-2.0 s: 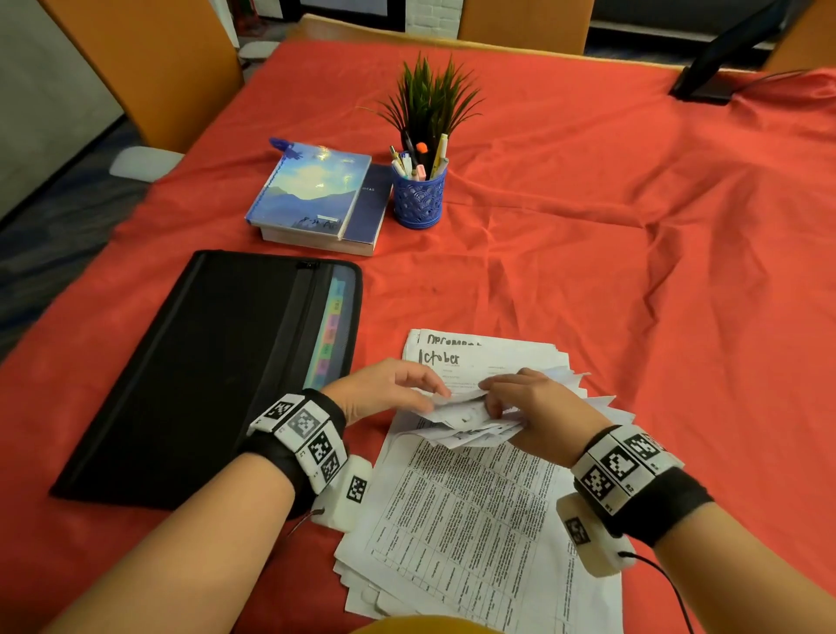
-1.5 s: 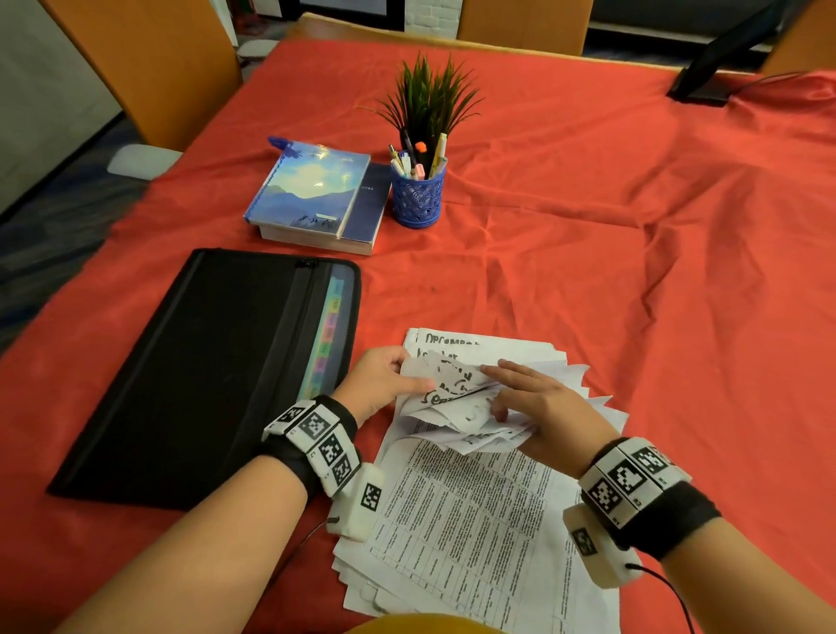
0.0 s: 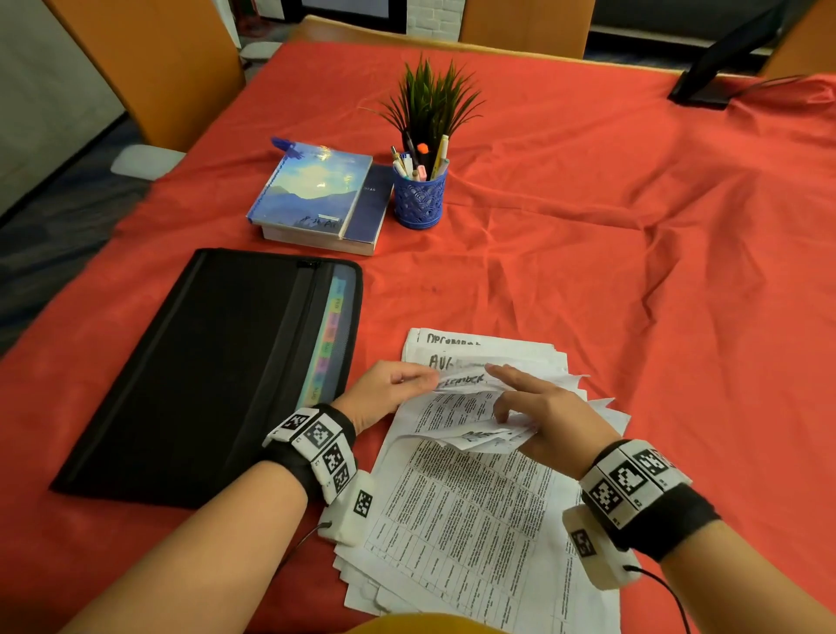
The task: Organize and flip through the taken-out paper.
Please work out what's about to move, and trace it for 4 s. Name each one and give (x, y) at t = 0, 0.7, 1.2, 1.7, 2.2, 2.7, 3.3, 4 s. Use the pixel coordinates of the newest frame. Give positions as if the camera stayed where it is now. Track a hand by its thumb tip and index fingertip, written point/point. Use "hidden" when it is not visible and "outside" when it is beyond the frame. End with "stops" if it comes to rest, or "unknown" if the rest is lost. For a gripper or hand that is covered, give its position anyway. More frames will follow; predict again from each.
stack of printed papers: (481, 484) (478, 485) (478, 483) (481, 484) (480, 484) (481, 482) (479, 491) (496, 537)
printed sheet labeled May: hidden hidden hidden hidden (452, 373) (448, 383) (431, 356) (316, 280)
left hand: (438, 376)/(447, 383) (422, 362)/(423, 339) (435, 375)/(434, 382) (433, 365)/(438, 362) (439, 384)/(439, 355) (400, 382)/(415, 361) (398, 381)/(398, 367) (236, 253)/(235, 231)
right hand: (515, 437)/(502, 427) (515, 442)/(506, 429) (519, 432)/(501, 424) (513, 438)/(506, 429) (513, 442)/(504, 433) (510, 443)/(501, 436) (510, 416)/(496, 416) (560, 442)/(555, 433)

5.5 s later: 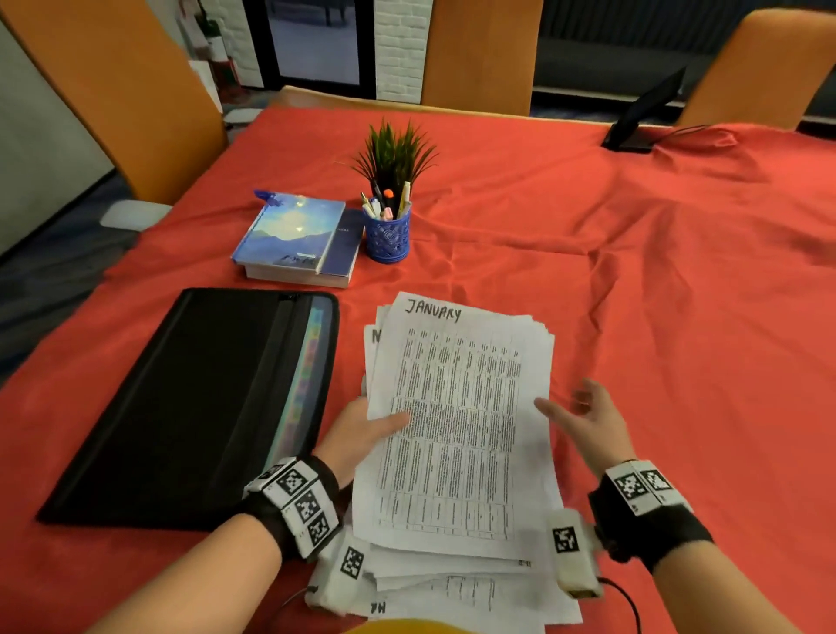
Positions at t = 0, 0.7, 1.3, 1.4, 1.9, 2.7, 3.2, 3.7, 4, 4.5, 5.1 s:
stack of printed papers: (457, 438) (470, 371) (475, 490) (467, 489) (460, 489) (457, 487) (457, 490) (457, 484) stops
left hand: (412, 418)/(412, 398) (423, 347)/(412, 320) (456, 447)/(446, 435) (437, 411)/(438, 420) (415, 392)/(407, 382) (389, 359)/(396, 372) (393, 394)/(394, 382) (417, 400)/(431, 399) (382, 374)/(388, 384) (421, 414)/(422, 405) (384, 392)/(388, 389)
right hand: (532, 401)/(570, 380) (508, 349)/(517, 332) (495, 383)/(484, 345) (493, 386)/(487, 373) (477, 435)/(463, 429) (483, 425)/(470, 423) (490, 436)/(470, 431) (470, 414)/(457, 377) (481, 436)/(462, 428) (485, 442)/(463, 430) (472, 423)/(449, 417)

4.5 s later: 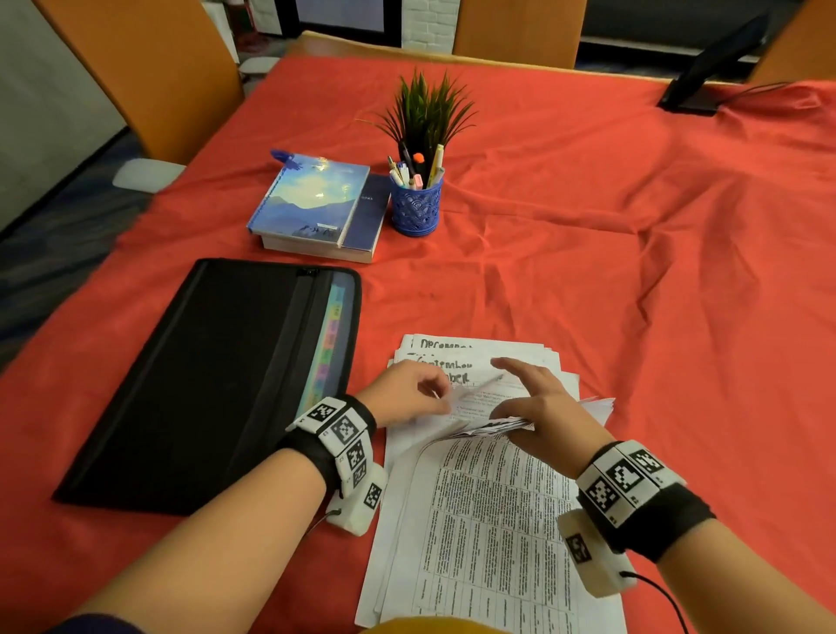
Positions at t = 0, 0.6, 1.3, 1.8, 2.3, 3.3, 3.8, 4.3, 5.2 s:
left hand: (449, 409)/(451, 401) (408, 382)/(413, 380) (414, 373)/(418, 358) (418, 389)/(426, 383) (441, 393)/(435, 363) (436, 394)/(434, 366) (416, 394)/(423, 379) (418, 385)/(412, 354) (424, 364)/(446, 383)
right hand: (518, 444)/(495, 432) (506, 423)/(480, 415) (498, 415)/(474, 409) (506, 429)/(481, 421) (508, 434)/(485, 428) (504, 424)/(480, 416) (512, 424)/(487, 412) stops

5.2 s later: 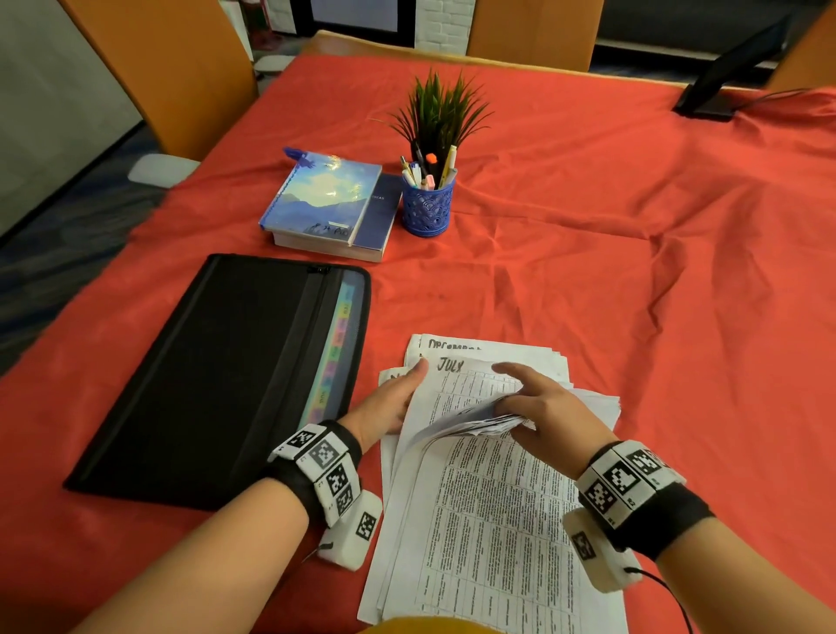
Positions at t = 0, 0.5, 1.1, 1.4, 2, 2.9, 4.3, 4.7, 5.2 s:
stack of printed papers: (491, 486) (495, 502) (508, 545) (568, 571) (512, 511) (491, 490) stops
printed sheet labeled July: (457, 390) (401, 361) (370, 367) (451, 399) (439, 401) hidden hidden hidden hidden
left hand: (433, 365)/(454, 384) (344, 304)/(349, 300) (302, 297)/(315, 283) (395, 327)/(402, 321) (441, 389)/(449, 397) (450, 393)/(450, 384) (450, 394)/(455, 374) (436, 385)/(440, 367) (452, 383)/(453, 393)
right hand: (520, 429)/(494, 419) (513, 413)/(484, 413) (571, 455)/(564, 466) (656, 497)/(637, 491) (527, 412)/(517, 397) (515, 435)/(500, 431) (511, 436)/(491, 424) (508, 441)/(491, 433) (514, 428)/(494, 418)

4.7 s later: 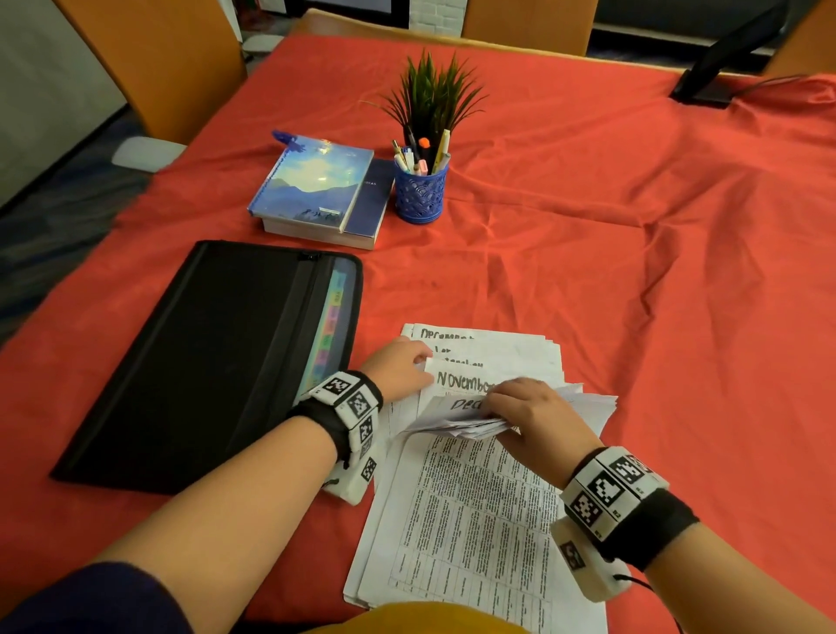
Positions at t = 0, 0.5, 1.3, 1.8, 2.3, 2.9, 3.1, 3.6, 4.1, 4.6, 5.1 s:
left hand: (428, 373)/(432, 355) (443, 370)/(445, 381) (435, 367)/(434, 348) (416, 366)/(423, 340) (399, 343)/(404, 351) (426, 366)/(424, 358) (453, 345)/(456, 363) (404, 357)/(408, 344) (418, 401)/(438, 392) (429, 355)/(424, 362) (415, 351)/(421, 342)
right hand: (500, 429)/(483, 420) (506, 416)/(485, 405) (511, 421)/(487, 406) (509, 423)/(486, 411) (501, 421)/(489, 420) (510, 421)/(487, 412) (510, 410)/(486, 405) (516, 429)/(495, 415) (510, 420)/(490, 411) (518, 428)/(501, 412) (518, 417)/(507, 407)

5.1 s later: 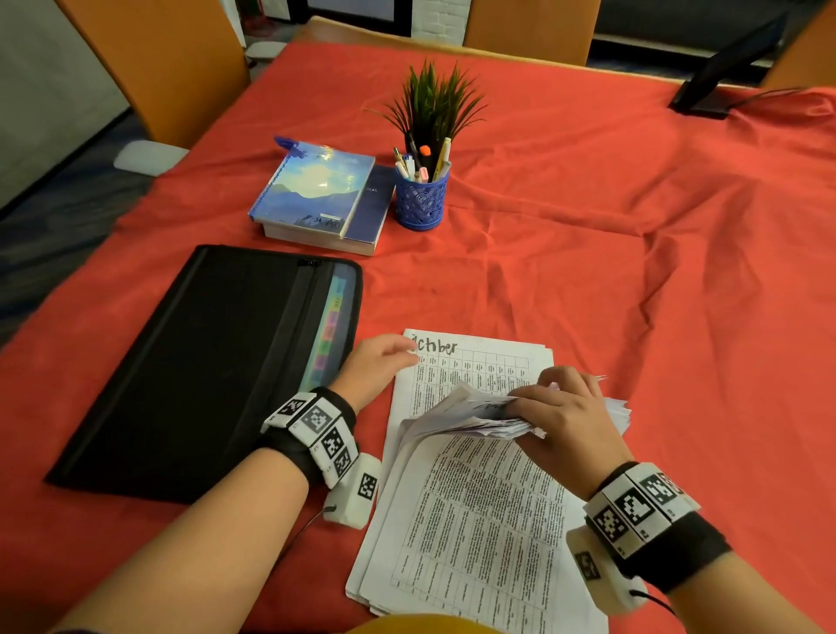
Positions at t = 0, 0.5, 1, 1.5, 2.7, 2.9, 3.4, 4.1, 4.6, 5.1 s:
printed sheet labeled July: hidden (458, 346) (468, 368) (424, 336) (464, 362) (465, 355) (459, 371) (490, 386) hidden hidden
left hand: (414, 359)/(420, 349) (432, 386)/(430, 382) (418, 370)/(414, 366) (367, 294)/(362, 290) (434, 384)/(426, 374) (439, 388)/(435, 370) (419, 371)/(405, 352) (452, 405)/(458, 404) (412, 372)/(407, 364) (443, 417)/(446, 404)
right hand: (517, 426)/(506, 416) (525, 431)/(504, 415) (516, 421)/(497, 415) (505, 408)/(488, 404) (530, 417)/(524, 402) (513, 403)/(505, 392) (498, 405)/(492, 398) (520, 408)/(509, 400) (519, 420)/(509, 405) (525, 428)/(511, 415)

